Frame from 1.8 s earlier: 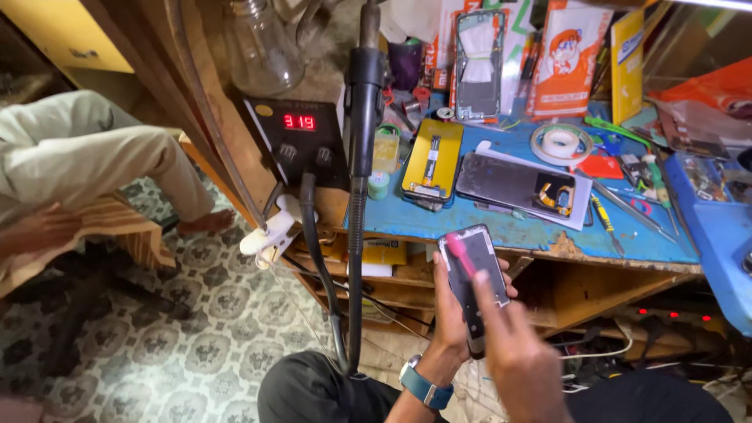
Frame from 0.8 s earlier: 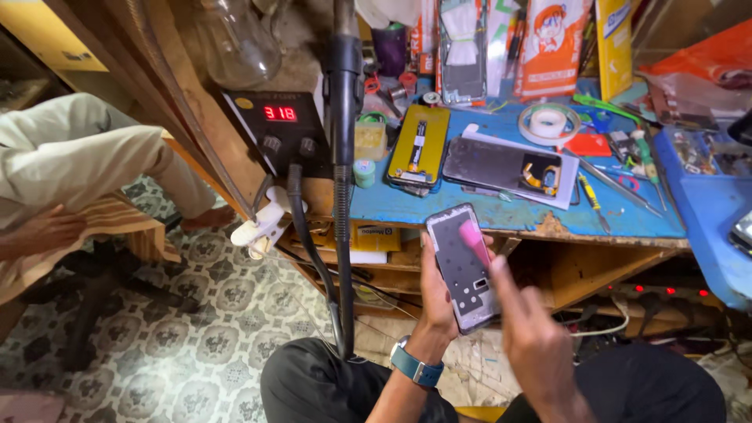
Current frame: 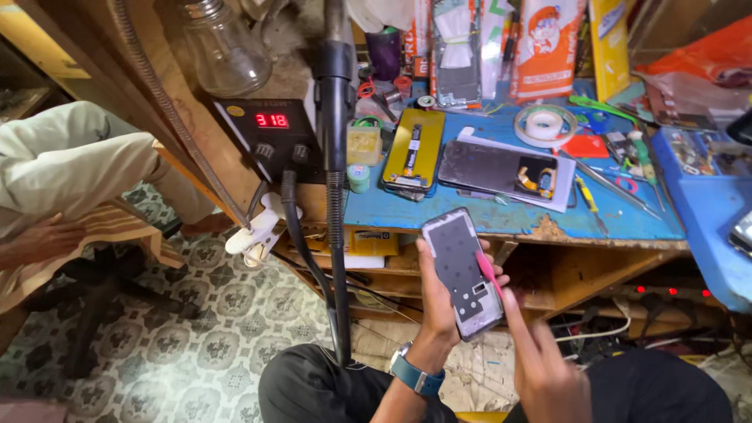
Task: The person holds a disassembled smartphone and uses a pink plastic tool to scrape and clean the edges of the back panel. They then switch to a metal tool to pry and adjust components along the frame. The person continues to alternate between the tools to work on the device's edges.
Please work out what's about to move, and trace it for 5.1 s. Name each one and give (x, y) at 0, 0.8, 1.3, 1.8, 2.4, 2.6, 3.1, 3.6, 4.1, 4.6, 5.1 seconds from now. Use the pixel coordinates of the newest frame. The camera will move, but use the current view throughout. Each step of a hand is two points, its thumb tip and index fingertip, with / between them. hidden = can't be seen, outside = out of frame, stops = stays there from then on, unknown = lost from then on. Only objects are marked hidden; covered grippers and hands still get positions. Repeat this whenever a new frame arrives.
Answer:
disassembled smartphone frame: (463, 273) (466, 273) (454, 236) (444, 258) (447, 257) (451, 263) (445, 261) stops
pink toothbrush: (496, 286) (472, 288) (605, 306) (491, 271) (561, 297) (520, 275) (524, 289) (513, 256) (473, 251) (480, 259) (517, 273)
left hand: (417, 243)/(481, 243) (416, 244)/(476, 239) (453, 243)/(437, 200) (437, 249)/(414, 221) (454, 245)/(419, 219) (465, 251)/(419, 220) (458, 252)/(423, 227) (460, 256)/(426, 232) stops
right hand: (526, 339)/(507, 299) (506, 341)/(489, 302) (602, 339)/(615, 307) (526, 305)/(534, 262) (557, 339)/(568, 301) (543, 339)/(535, 289) (552, 331)/(533, 276) (538, 321)/(530, 266) (491, 303)/(494, 259) (508, 305)/(509, 265) (542, 322)/(529, 275)

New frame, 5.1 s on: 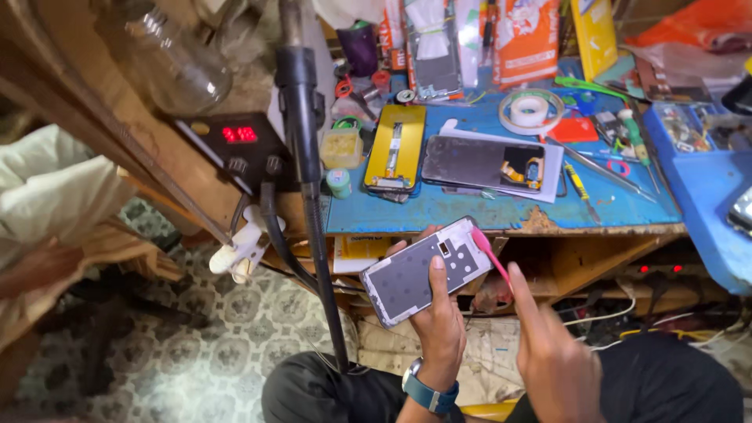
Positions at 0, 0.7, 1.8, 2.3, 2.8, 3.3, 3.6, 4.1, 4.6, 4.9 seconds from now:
pink toothbrush: (503, 273) (622, 130) (623, 157) stops
metal tweezers: (609, 175) (609, 175) (534, 285) (540, 295) (529, 289) (527, 281) (528, 258) (545, 275) (543, 280) (549, 265)
left hand: (437, 263)/(406, 241) (441, 267)/(402, 239) (458, 272)/(426, 242) (456, 270)/(425, 240) (458, 274)/(425, 243) (454, 271)/(423, 242) stops
right hand: (532, 322)/(515, 275) (643, 186)/(638, 137) (507, 263)/(514, 246) (513, 269)/(522, 252) (500, 258)/(506, 241) (499, 251)/(505, 234) (501, 243)/(502, 228) (515, 256)/(519, 239) (517, 258)/(520, 241) (517, 251)/(521, 236)

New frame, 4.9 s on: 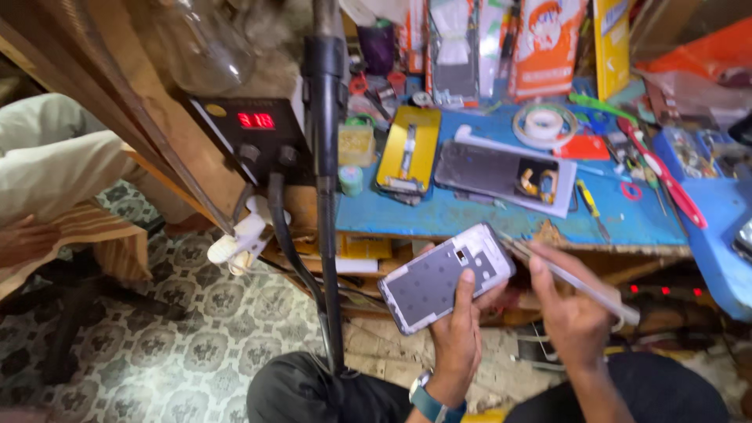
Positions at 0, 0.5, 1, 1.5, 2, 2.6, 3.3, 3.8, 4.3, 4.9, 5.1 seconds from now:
pink toothbrush: (663, 174) (663, 174) (663, 174) (663, 174) (663, 174) (731, 110) (525, 249) (546, 290) (555, 300) (545, 273) (550, 286)
metal tweezers: (571, 280) (545, 298) (566, 294) (615, 279) (620, 207) (633, 228) stops
right hand: (535, 263)/(540, 248) (519, 270)/(524, 252) (526, 263)/(529, 246) (580, 258)/(572, 247) (620, 207)/(637, 200) (704, 146)/(704, 127) (536, 296)/(512, 244) (552, 321)/(521, 273) (558, 332)/(524, 277) (544, 313)/(520, 261) (539, 308)/(519, 261)

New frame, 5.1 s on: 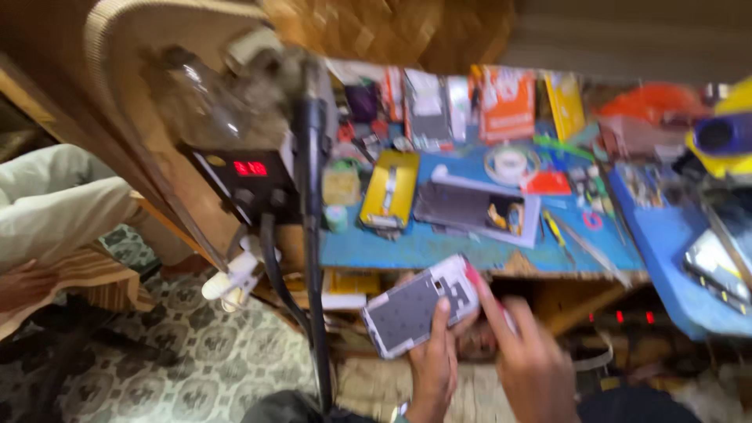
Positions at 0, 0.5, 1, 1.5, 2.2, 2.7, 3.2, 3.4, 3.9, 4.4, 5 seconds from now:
disassembled smartphone frame: (421, 307) (420, 309) (421, 307) (421, 308) (424, 311) (421, 308) (423, 312) (450, 335) (460, 339) (447, 323) (453, 318)
pink toothbrush: (496, 303) (487, 293) (490, 312) (490, 317) (435, 317) (495, 324) (531, 311) (532, 332) (480, 275) (430, 296) (410, 304)
left hand: (443, 300)/(415, 273) (444, 308)/(415, 281) (440, 303)/(414, 277) (441, 304)/(412, 278) (445, 302)/(407, 273) (441, 304)/(412, 276) (444, 311)/(416, 281) (475, 334)/(423, 296) (415, 324)/(485, 321) (414, 322)/(457, 296) (412, 317)/(467, 299)
right hand: (504, 330)/(481, 285) (506, 335)/(484, 289) (512, 338)/(481, 290) (517, 351)/(486, 301) (463, 340)/(445, 302) (508, 348)/(487, 311) (517, 334)/(528, 298) (508, 332)/(506, 309) (471, 283)/(468, 257) (472, 346)/(452, 295) (465, 348)/(456, 298)

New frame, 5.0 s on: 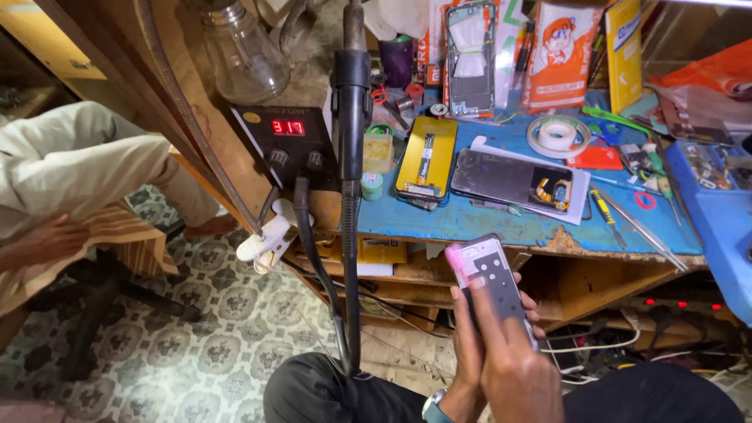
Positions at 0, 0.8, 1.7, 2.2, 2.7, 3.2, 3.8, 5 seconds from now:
disassembled smartphone frame: (496, 294) (472, 297) (485, 303) (481, 301) (481, 304) (482, 300) (487, 302) (499, 305)
pink toothbrush: (465, 276) (522, 244) (518, 256) (494, 221) (459, 230) (580, 224) (491, 269) (710, 231)
left hand: (452, 291)/(511, 276) (432, 267)/(499, 282) (445, 281)/(508, 285) (441, 278)/(503, 289) (439, 277)/(496, 289) (439, 276)/(508, 284) (444, 285)/(498, 280) (456, 283)/(522, 284)
right hand: (507, 326)/(502, 273) (571, 266)/(500, 232) (560, 320)/(528, 259) (497, 237)/(500, 222) (477, 244)/(468, 232) (553, 221)/(558, 212) (542, 315)/(516, 262) (732, 285)/(730, 240)

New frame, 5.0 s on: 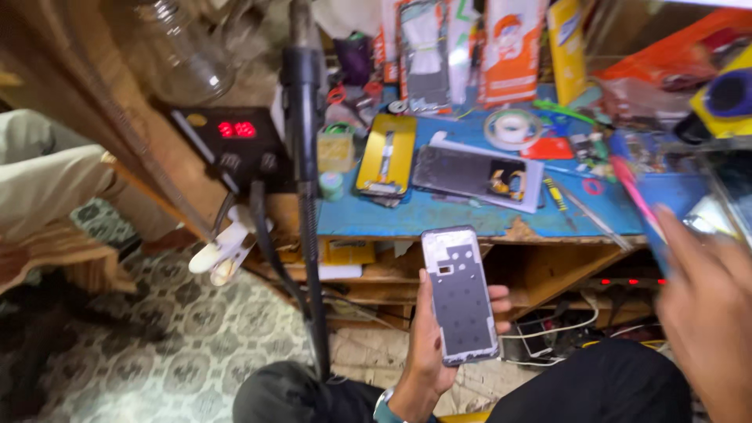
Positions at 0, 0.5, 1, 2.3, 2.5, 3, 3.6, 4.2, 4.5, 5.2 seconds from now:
disassembled smartphone frame: (461, 295) (457, 292) (463, 290) (460, 289) (462, 290) (462, 285) (466, 287) (462, 273) (447, 272) (446, 272)
pink toothbrush: (642, 209) (591, 174) stops
metal tweezers: (597, 220) (584, 197) (585, 308) (517, 302) (517, 288) (518, 285) (520, 249) (600, 298) (557, 292) (545, 297)
left hand: (418, 277)/(482, 273) (457, 287)/(465, 280) (461, 287)/(472, 276) (467, 288)/(473, 275) (467, 287)/(473, 274) (464, 284)/(467, 265) (461, 282)/(470, 272) (449, 284)/(439, 259) (439, 283)/(422, 251) (439, 283)/(422, 252)
right hand: (665, 259)/(661, 218) (607, 220)/(610, 213) (539, 266)/(542, 260) (490, 266)/(496, 251) (480, 253)/(484, 236) (481, 245)/(485, 230) (478, 236)/(477, 220) (561, 269)/(562, 252) (522, 261)/(533, 240) (513, 263)/(521, 248)

